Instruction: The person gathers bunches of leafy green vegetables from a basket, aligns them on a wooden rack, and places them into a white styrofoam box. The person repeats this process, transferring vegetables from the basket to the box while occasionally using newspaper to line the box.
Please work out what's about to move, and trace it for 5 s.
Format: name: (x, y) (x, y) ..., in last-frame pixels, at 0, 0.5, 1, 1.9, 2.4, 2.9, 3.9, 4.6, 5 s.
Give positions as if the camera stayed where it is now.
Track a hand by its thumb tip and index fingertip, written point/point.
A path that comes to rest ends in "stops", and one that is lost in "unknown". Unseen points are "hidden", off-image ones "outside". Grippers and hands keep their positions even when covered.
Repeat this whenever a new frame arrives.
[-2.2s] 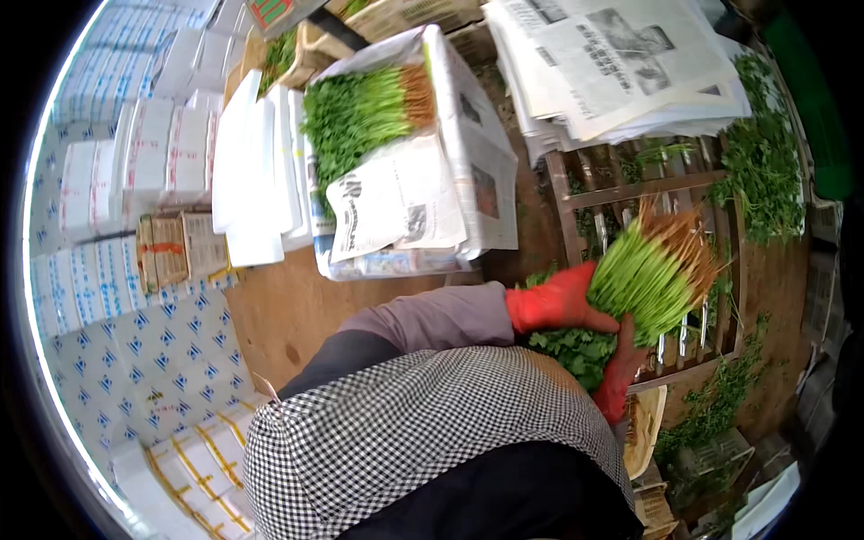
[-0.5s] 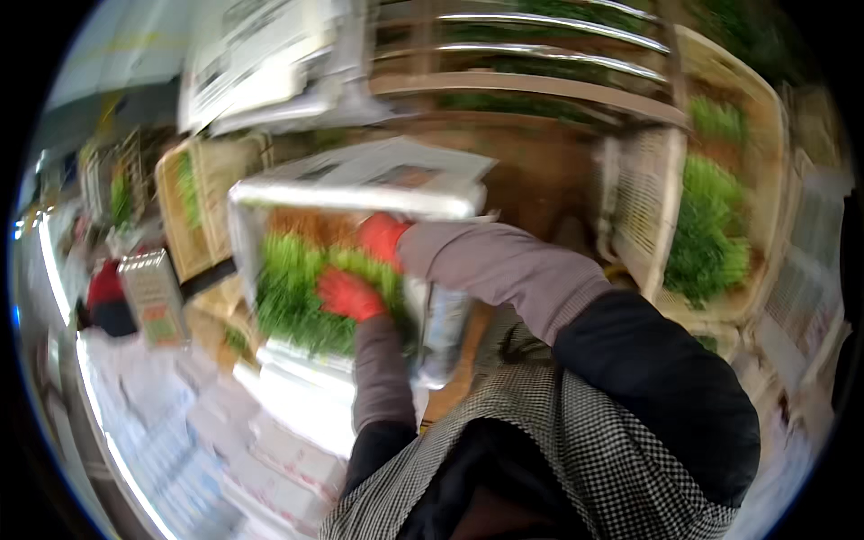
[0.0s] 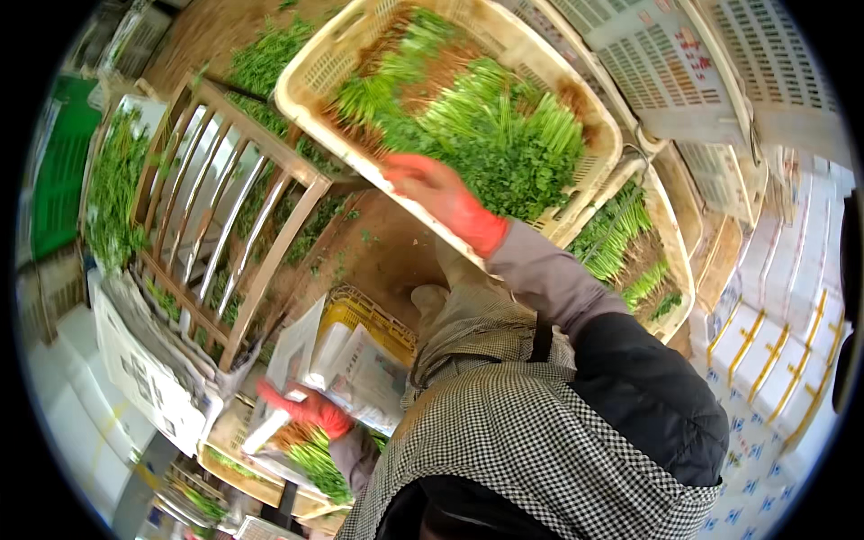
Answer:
bunch of cilantro with roots: (533, 155) (533, 155) (531, 163) (553, 202) (540, 198) (535, 211) (508, 197) (519, 212) (502, 210)
left hand: (291, 384)/(268, 380) (494, 200)/(501, 186) (561, 162)/(559, 137) (559, 168)/(561, 152) (492, 143)/(467, 135) (535, 167)/(534, 156) (568, 155)/(579, 145) (542, 197)/(560, 186) (527, 182)/(546, 174)
right hand: (399, 186)/(391, 160) (576, 129)/(580, 129) (563, 114)/(568, 134) (582, 181)/(585, 176) (576, 187)/(577, 181) (576, 180)/(578, 172) (542, 181)/(542, 171) (544, 201)/(551, 190) (529, 224)/(528, 210)

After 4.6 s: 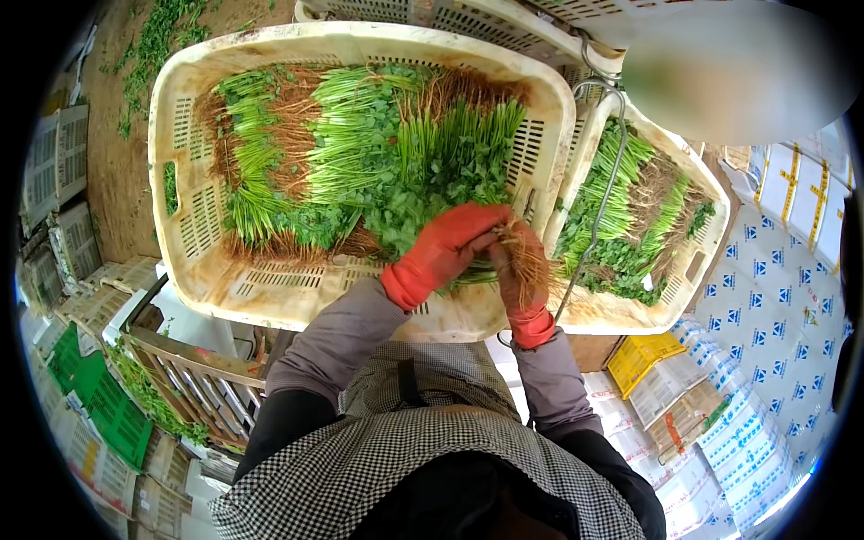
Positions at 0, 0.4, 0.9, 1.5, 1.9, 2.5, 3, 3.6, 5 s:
bunch of cilantro with roots: (473, 256) (450, 269) (505, 260) (268, 418) (237, 495) (246, 392) (238, 403) stops
left hand: (489, 241)/(506, 216) (473, 190)/(493, 163) (321, 196)/(326, 168) (268, 501)/(202, 504) (231, 519)/(189, 492) (242, 414)/(233, 422) (249, 430)/(235, 440) (229, 422)/(211, 415) (243, 398)/(211, 388)
right hand: (493, 248)/(497, 223) (481, 299)/(474, 277) (631, 300)/(600, 268) (176, 418)/(137, 420) (191, 490)/(178, 466) (205, 389)/(197, 364) (210, 394)/(179, 369) (231, 436)/(229, 430) unknown

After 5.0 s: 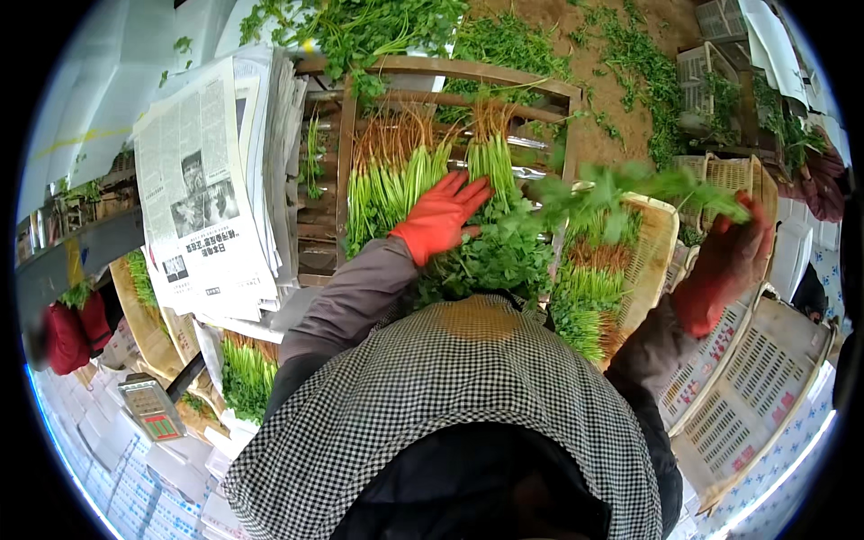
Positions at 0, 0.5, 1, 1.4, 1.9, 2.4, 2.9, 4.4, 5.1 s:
bunch of cilantro with roots: (439, 202) (439, 202) (430, 200) (442, 213) (421, 217) (415, 216) (444, 206) (441, 207) (443, 230)
loose cilantro sprig: (635, 189) (581, 110) (577, 120) stops
left hand: (474, 227)/(490, 187) (504, 250)/(518, 231) (503, 257)/(520, 236) (461, 206)/(427, 159) (475, 229)/(471, 192) (486, 223)/(482, 190) (417, 185)/(394, 164) (394, 195)/(363, 168) (408, 205)/(396, 182)
right hand: (743, 224)/(735, 200) (558, 131)/(550, 126) (478, 136)/(488, 114) (462, 153)/(464, 145) (451, 143)/(458, 136) (435, 147)/(450, 136) (435, 146)/(431, 129) (384, 156)/(373, 134) (406, 182)/(399, 162)

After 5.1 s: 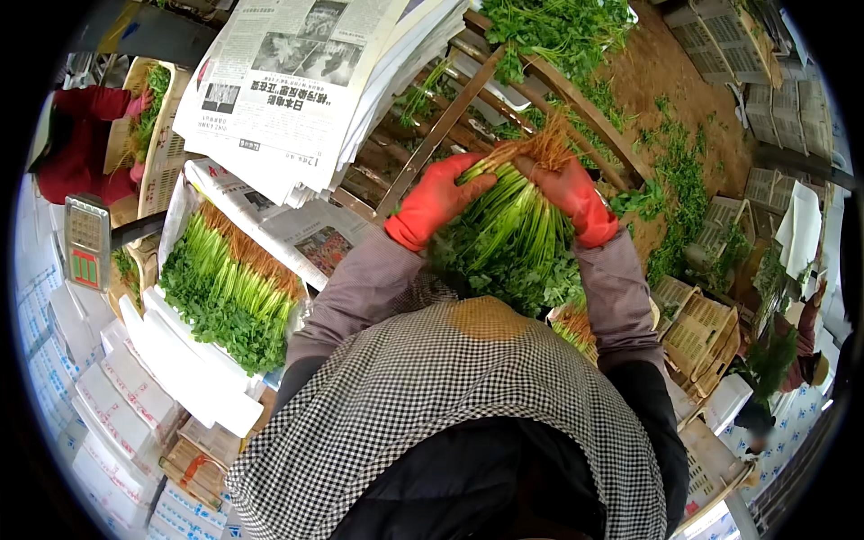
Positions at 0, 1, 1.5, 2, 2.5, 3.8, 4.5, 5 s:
bunch of cilantro with roots: (510, 223) (521, 254) (650, 162) (572, 281) (526, 203) (510, 198) stops
left hand: (494, 184)/(489, 159) (513, 210)/(514, 199) (413, 105)/(432, 87) (544, 316)/(569, 187) (506, 180)/(507, 121) (514, 275)/(549, 256) stops
right hand: (511, 163)/(507, 143) (527, 208)/(522, 188) (746, 160)/(743, 143) (599, 231)/(595, 207) (595, 184)/(594, 164) (586, 136)/(588, 125) (537, 155)/(539, 167) (605, 122)/(590, 118)

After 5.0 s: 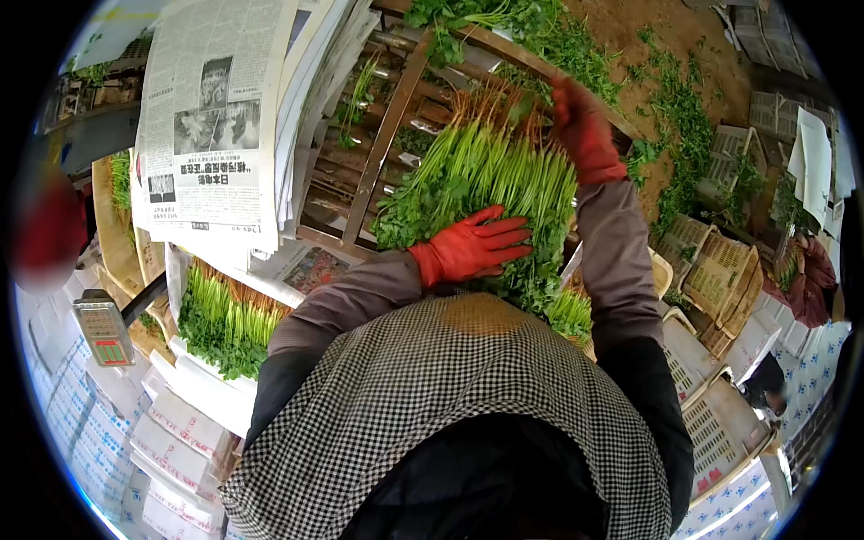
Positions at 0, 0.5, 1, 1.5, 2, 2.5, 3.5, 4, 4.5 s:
bunch of cilantro with roots: (483, 186) (483, 186) (483, 186) (483, 186) (504, 197) (532, 213) (326, 342) (316, 336) (303, 346)
left hand: (500, 270)/(530, 249) (498, 272)/(527, 248) (497, 272)/(525, 250) (490, 289)/(520, 266) (474, 209)/(465, 179) (519, 267)/(469, 206) (310, 348)/(297, 324) (308, 343)/(294, 329) (259, 305)/(231, 301)
right hand: (570, 82)/(552, 79) (486, 154)/(491, 149) (465, 191)/(443, 155) (635, 100)/(630, 88) (519, 220)/(547, 193) (515, 240)/(515, 214) (333, 366)/(320, 352) (330, 384)/(320, 370) (292, 351)/(293, 340)

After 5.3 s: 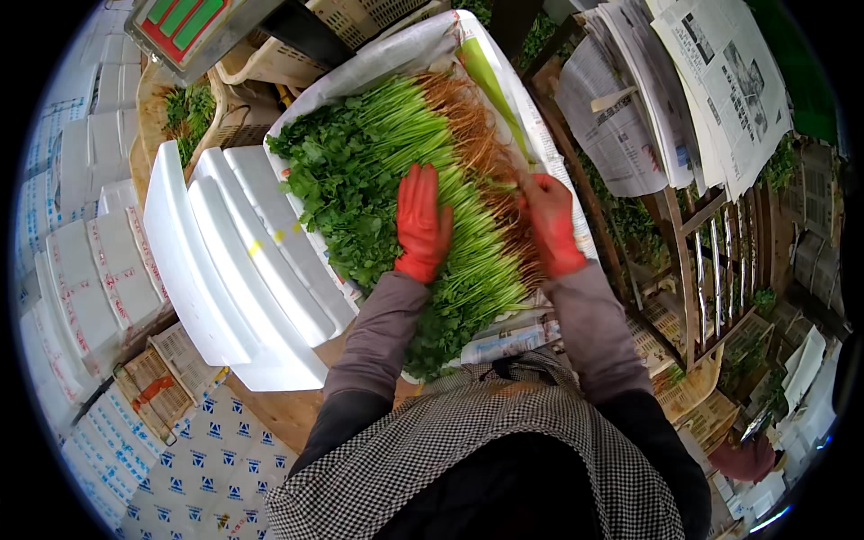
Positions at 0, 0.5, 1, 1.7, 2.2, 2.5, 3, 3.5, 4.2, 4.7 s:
left hand: (449, 207)/(437, 170) (454, 207)/(462, 179) (434, 186)/(441, 164) (635, 386)/(642, 386) (612, 402)/(618, 397) (596, 401)/(611, 398) (621, 396)/(624, 408) (625, 398)/(625, 409) (595, 414)/(594, 414) (597, 416)/(590, 418)
right hand: (513, 179)/(514, 189) (451, 211)/(459, 174) (437, 307)/(448, 255) (582, 393)/(580, 388) (603, 426)/(589, 430) (608, 400)/(591, 425) (600, 406)/(585, 414) (587, 434)/(579, 437) (593, 418)/(588, 417) (605, 418)/(599, 424)

